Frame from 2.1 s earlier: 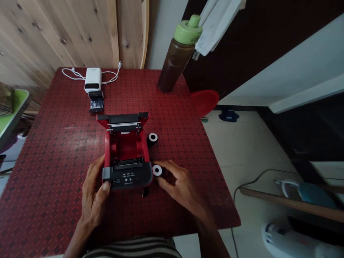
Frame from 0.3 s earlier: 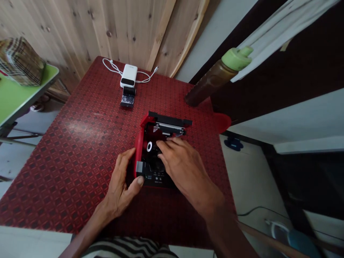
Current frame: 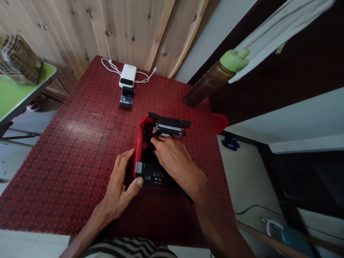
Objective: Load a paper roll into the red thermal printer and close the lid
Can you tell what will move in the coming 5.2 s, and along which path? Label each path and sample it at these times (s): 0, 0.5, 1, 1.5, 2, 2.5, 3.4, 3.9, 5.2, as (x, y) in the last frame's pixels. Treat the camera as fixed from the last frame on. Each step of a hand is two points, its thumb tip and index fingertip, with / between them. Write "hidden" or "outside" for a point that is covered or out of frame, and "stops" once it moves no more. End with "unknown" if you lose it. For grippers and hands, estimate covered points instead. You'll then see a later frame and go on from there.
black paper roll with white end: (151, 146) (154, 147) (158, 150) hidden hidden hidden (156, 150) (151, 147) (180, 147)
left hand: (139, 175)/(135, 150) (137, 173)/(134, 150) (146, 104)/(147, 114) (148, 153)/(141, 136) (147, 153)/(141, 137) (142, 163)/(139, 143) stops
right hand: (159, 147)/(148, 146) (163, 159)/(149, 162) (172, 163)/(161, 166) (168, 172)/(162, 170) (167, 175)/(162, 167) (165, 189)/(186, 167) (168, 188)/(183, 167) (155, 146)/(147, 147) (175, 147)/(177, 143)

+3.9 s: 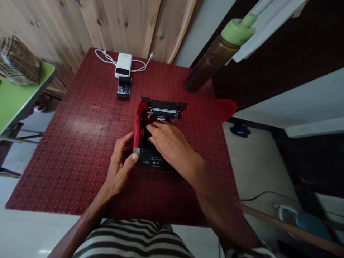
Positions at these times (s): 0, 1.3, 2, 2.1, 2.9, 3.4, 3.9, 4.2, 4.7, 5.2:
black paper roll with white end: (149, 134) (179, 133) stops
black paper roll with white end: hidden (176, 162) (177, 161) (176, 161) (188, 168) (154, 139) (150, 136) (150, 137) (150, 138) (157, 138)
left hand: (137, 151)/(135, 133) (138, 149)/(137, 133) (138, 150)/(137, 133) (138, 150)/(136, 132) (137, 150)/(135, 133) (137, 150)/(135, 133) (137, 150)/(134, 133) (137, 150)/(135, 133) (137, 149)/(136, 134) (143, 96)/(145, 107)
right hand: (153, 133)/(145, 135) (174, 133)/(177, 129) (179, 166)/(177, 153) (176, 164)/(179, 153) (184, 170)/(185, 159) (162, 138)/(149, 138) (156, 135)/(145, 137) (158, 136)/(143, 137) (155, 142)/(151, 151) (167, 150)/(161, 157)

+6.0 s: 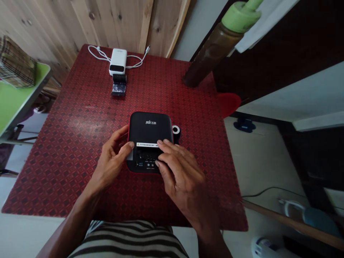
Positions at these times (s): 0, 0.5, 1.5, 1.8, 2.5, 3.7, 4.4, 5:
black paper roll with white end: (176, 132) (176, 132) (176, 132) (176, 132) (176, 132) (176, 132) (176, 132) (201, 133)
black paper roll with white end: hidden hidden (146, 142) (146, 142) (140, 139) (171, 163) stops
left hand: (138, 141)/(134, 127) (131, 149)/(130, 133) (127, 151)/(127, 135) (126, 152)/(126, 135) (125, 153)/(127, 137) stops
right hand: (159, 160)/(156, 160) (165, 171)/(176, 153) (161, 175)/(173, 158) (169, 168)/(170, 156) (146, 137)/(138, 137) (170, 169)/(163, 158) (192, 141)/(188, 136) (194, 139)/(189, 127)

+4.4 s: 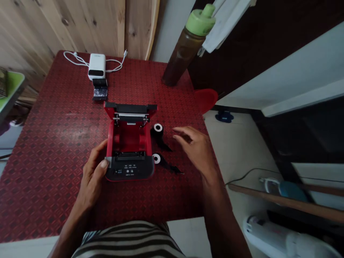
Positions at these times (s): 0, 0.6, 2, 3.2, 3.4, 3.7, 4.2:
black paper roll with white end: (157, 130) (178, 129) (126, 142) hidden hidden hidden hidden
left hand: (106, 157)/(108, 140) (108, 157)/(110, 140) (97, 139)/(101, 128) (116, 145)/(114, 131) (116, 145)/(113, 130) (110, 155)/(109, 137) (113, 154)/(111, 136)
right hand: (175, 137)/(171, 132) (174, 135)/(168, 123) (132, 151)/(124, 158) (135, 162)/(130, 161) (136, 163)/(131, 160) (138, 175)/(153, 149) (135, 175)/(160, 145)

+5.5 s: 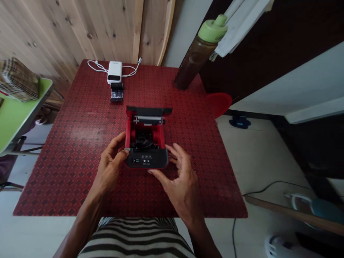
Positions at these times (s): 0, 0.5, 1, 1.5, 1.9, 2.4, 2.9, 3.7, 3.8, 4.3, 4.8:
black paper roll with white end: (144, 138) (144, 138) (141, 135) (185, 118) (170, 128) stops
black paper roll with white end: (170, 155) (170, 155) (170, 155) (170, 155) (170, 155) (170, 155) (188, 154) (142, 136) stops
right hand: (149, 165)/(170, 143) (151, 136)/(142, 138) (145, 135)/(138, 136) (178, 123)/(182, 118) (165, 131)/(167, 126) (175, 158)/(169, 153) (179, 159)/(174, 148) (148, 134)/(141, 138) (148, 133)/(140, 137) (145, 141)/(141, 147) (154, 147)/(149, 154)

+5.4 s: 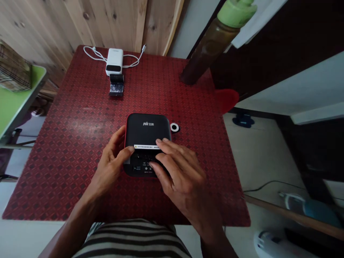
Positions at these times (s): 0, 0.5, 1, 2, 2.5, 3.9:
black paper roll with white end: hidden hidden hidden (146, 136) (146, 136) (173, 160)
left hand: (135, 144)/(130, 127) (135, 144)/(130, 127) (130, 153)/(127, 133) (129, 153)/(127, 133) stops
right hand: (153, 159)/(152, 159) (151, 162)/(153, 157) (153, 179)/(178, 152) (160, 173)/(177, 150) (153, 134)/(147, 133) (173, 165)/(167, 159)

